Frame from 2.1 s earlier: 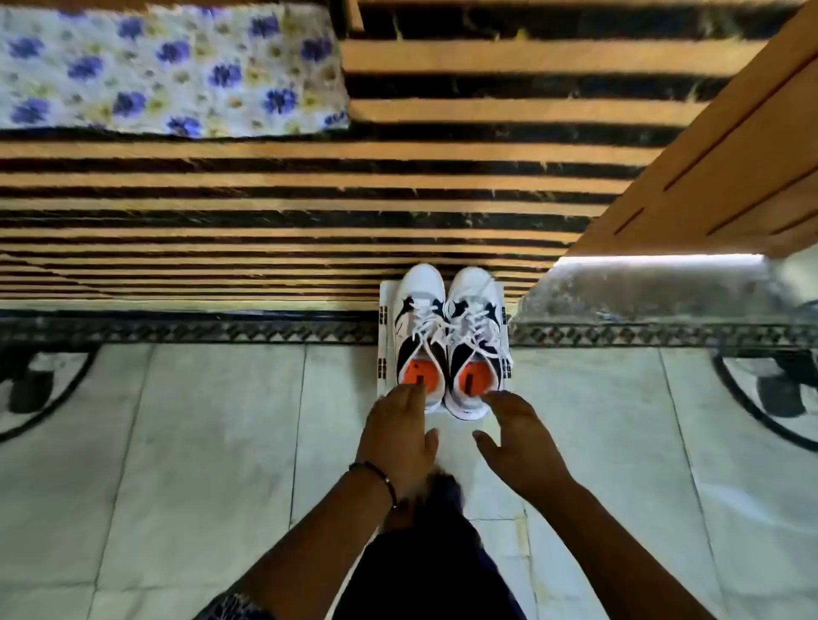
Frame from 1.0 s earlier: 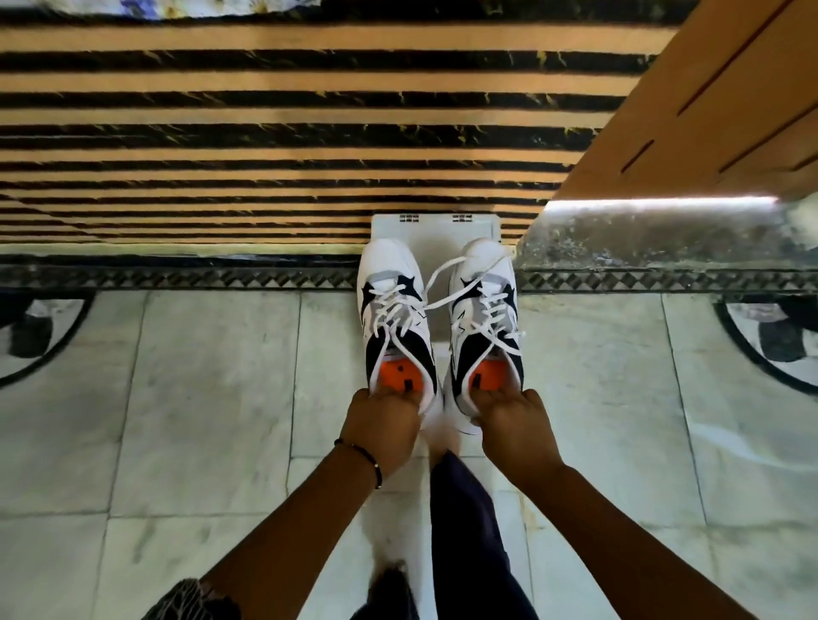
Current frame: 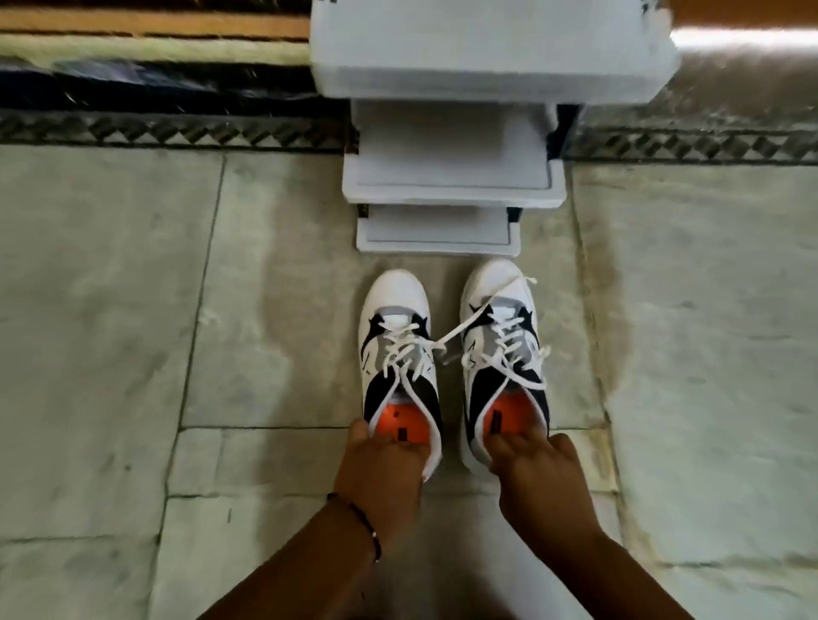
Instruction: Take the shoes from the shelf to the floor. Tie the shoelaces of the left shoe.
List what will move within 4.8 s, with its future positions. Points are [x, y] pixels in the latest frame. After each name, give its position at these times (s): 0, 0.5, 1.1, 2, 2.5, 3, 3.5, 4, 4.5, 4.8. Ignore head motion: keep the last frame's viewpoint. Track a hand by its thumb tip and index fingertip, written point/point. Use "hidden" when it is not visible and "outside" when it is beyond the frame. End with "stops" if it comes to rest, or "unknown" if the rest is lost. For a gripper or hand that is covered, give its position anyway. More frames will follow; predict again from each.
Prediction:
white and black sneaker with orange insole: [400, 371] [400, 372] [401, 400] [391, 442] [388, 417] [388, 422] [389, 424] [388, 415] [386, 413] [389, 405]
white and black sneaker with orange insole: [504, 362] [489, 384] [483, 450] stops
left hand: [415, 469]/[420, 445] [417, 463]/[412, 444] [391, 367]/[381, 357] [404, 372]/[430, 378] [378, 373]/[391, 388] [398, 407]/[374, 420] [363, 369]/[382, 374] [334, 361]/[342, 362] [300, 349]/[308, 360] [291, 373]/[310, 382]
right hand: [520, 504]/[495, 467] [464, 473]/[466, 457] [418, 404]/[454, 420] [381, 412]/[385, 414] [396, 392]/[393, 410] [402, 401]/[396, 399] [407, 394]/[394, 393] [414, 399]/[399, 364] [426, 374]/[432, 373] [480, 388]/[480, 376]

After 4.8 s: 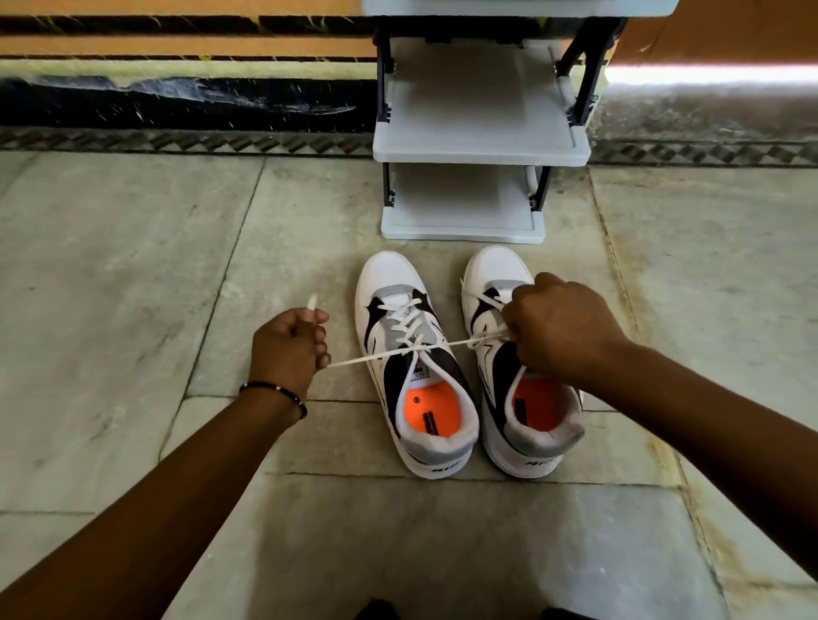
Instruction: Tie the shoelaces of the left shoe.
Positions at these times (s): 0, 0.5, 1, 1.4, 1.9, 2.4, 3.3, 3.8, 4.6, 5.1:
white and black sneaker with orange insole: [412, 362] [417, 367] [419, 372] [419, 374] [417, 375] [415, 377] [415, 374] [419, 377] stops
left hand: [310, 316]/[329, 320] [402, 405]/[392, 354] [399, 363]/[398, 349] [419, 387]/[403, 355] [415, 381]/[390, 370] [395, 369]/[392, 365] [347, 366]/[365, 377] [378, 330]/[402, 354] [408, 340]/[423, 325] [422, 351]/[425, 336]
right hand: [514, 329]/[513, 321] [442, 392]/[441, 364] [444, 362]/[450, 372] [442, 370]/[439, 373] [444, 367]/[444, 374] [449, 361]/[447, 362] [464, 371]/[463, 362] [442, 331]/[444, 354] [432, 347]/[404, 334] [425, 342]/[409, 339]

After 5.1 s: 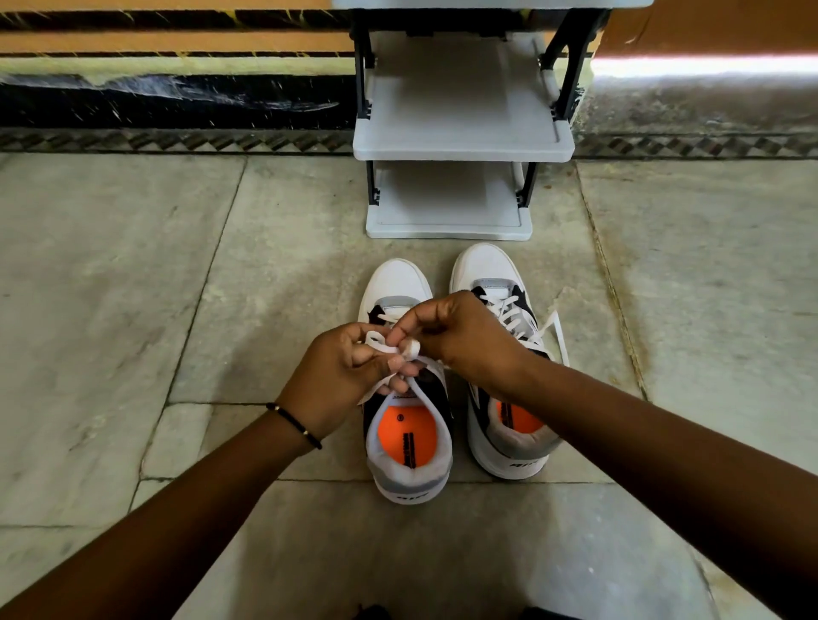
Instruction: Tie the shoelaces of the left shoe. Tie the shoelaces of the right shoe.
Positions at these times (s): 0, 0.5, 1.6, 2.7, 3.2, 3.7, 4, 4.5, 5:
white and black sneaker with orange insole: [404, 380] [401, 379] [400, 380] [401, 383] [398, 379] [396, 379] [393, 379] [379, 375] [382, 386]
left hand: [403, 354]/[407, 339] [392, 341]/[391, 349] [399, 366]/[393, 338] [382, 334]/[392, 337] [328, 344]/[319, 331] [341, 345]/[326, 333] [404, 407]/[379, 357] [361, 368]/[348, 334] [478, 371]/[489, 323]
right hand: [407, 345]/[390, 343] [412, 352]/[403, 350] [402, 351]/[402, 342] [406, 351]/[419, 348] [449, 372]/[457, 369] [456, 370]/[464, 362] [432, 401]/[422, 363] [432, 379]/[442, 350] [532, 368]/[543, 352]

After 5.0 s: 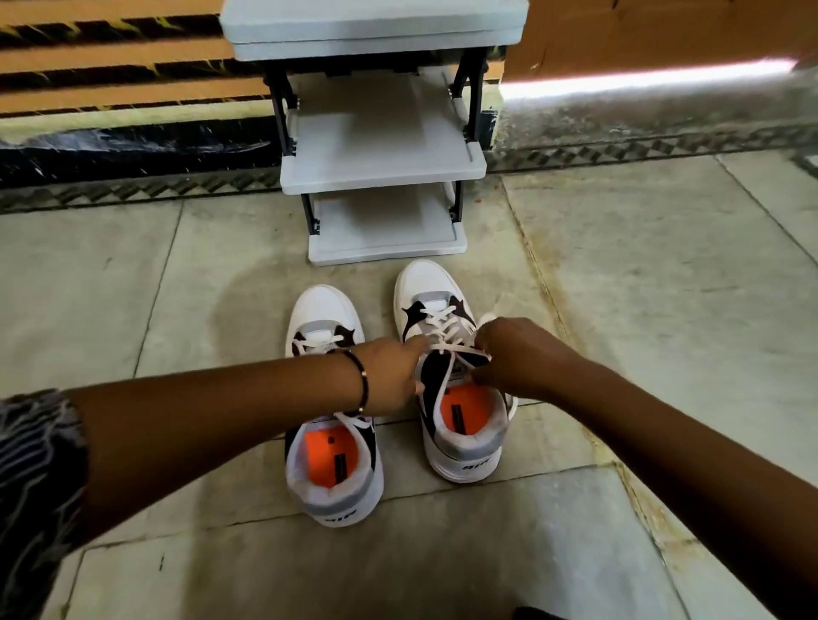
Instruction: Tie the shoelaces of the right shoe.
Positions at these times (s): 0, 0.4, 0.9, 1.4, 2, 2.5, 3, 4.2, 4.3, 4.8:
left hand: [422, 381]/[430, 334] [430, 360]/[428, 349] [383, 277]/[394, 274] [406, 255]/[421, 239] [451, 320]/[459, 293] [467, 356]/[468, 353] [427, 315]/[452, 305] [404, 330]/[426, 330] [393, 320]/[424, 324] [377, 341]/[393, 347]
right hand: [471, 371]/[481, 354] [444, 318]/[447, 324] [468, 293]/[462, 287] [430, 304]/[430, 326] [456, 283]/[438, 321] [452, 268]/[443, 309] [471, 261]/[442, 290] [476, 347]/[471, 351] [475, 336]/[468, 340] [484, 354]/[475, 362]

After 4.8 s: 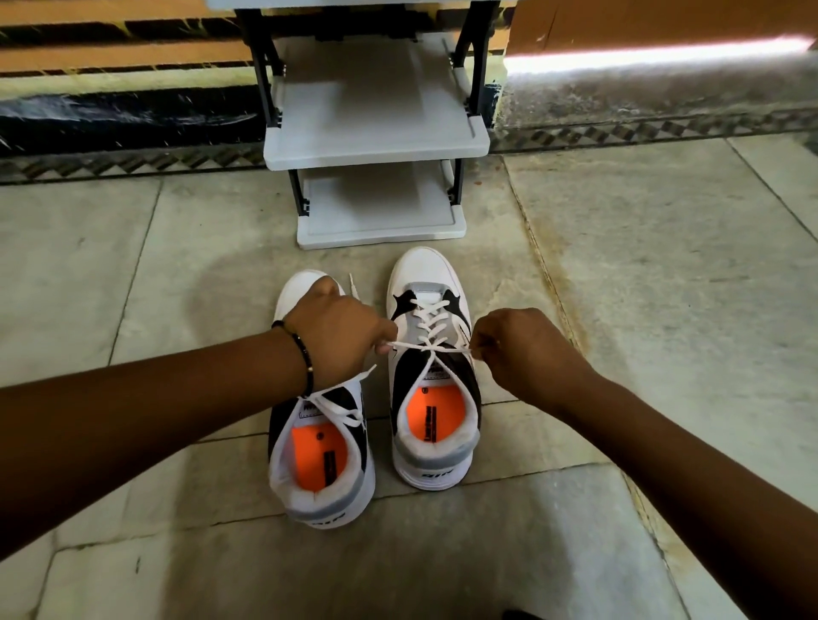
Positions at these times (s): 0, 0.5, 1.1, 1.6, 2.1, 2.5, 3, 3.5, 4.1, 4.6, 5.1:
left hand: [368, 332]/[386, 339] [366, 334]/[385, 339] [409, 281]/[423, 305] [429, 345]/[421, 318] [435, 341]/[425, 331] [434, 325]/[422, 324] [423, 330]/[430, 318] [423, 330]/[436, 328] [424, 353]/[413, 325] [434, 329]/[456, 322] [406, 354]/[374, 366]
right hand: [484, 346]/[474, 355] [474, 350]/[471, 359] [453, 289]/[438, 301] [441, 337]/[424, 318] [439, 343]/[428, 336] [436, 329]/[441, 335] [441, 317]/[429, 322] [442, 327]/[432, 329] [429, 343]/[444, 344] [446, 323]/[458, 332] [488, 334]/[509, 334]

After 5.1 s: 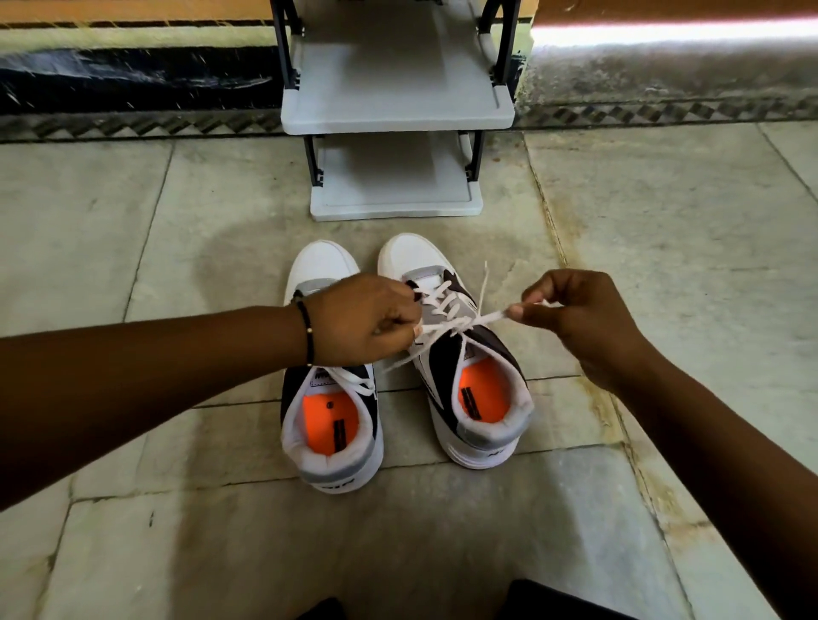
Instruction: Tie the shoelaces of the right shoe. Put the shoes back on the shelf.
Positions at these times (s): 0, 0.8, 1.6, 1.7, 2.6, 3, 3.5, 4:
white and black sneaker with orange insole: [329, 372] [329, 372] [336, 357] [338, 355] outside hidden outside outside
white and black sneaker with orange insole: [456, 348] [454, 348] [421, 349] [422, 348] outside hidden outside outside
left hand: [422, 325]/[388, 337] [362, 328]/[352, 263] [338, 409]/[333, 358] [320, 406]/[329, 361] outside unknown
right hand: [504, 311]/[525, 311] [506, 349]/[503, 336] [446, 381]/[445, 341] [461, 379]/[445, 344] outside unknown

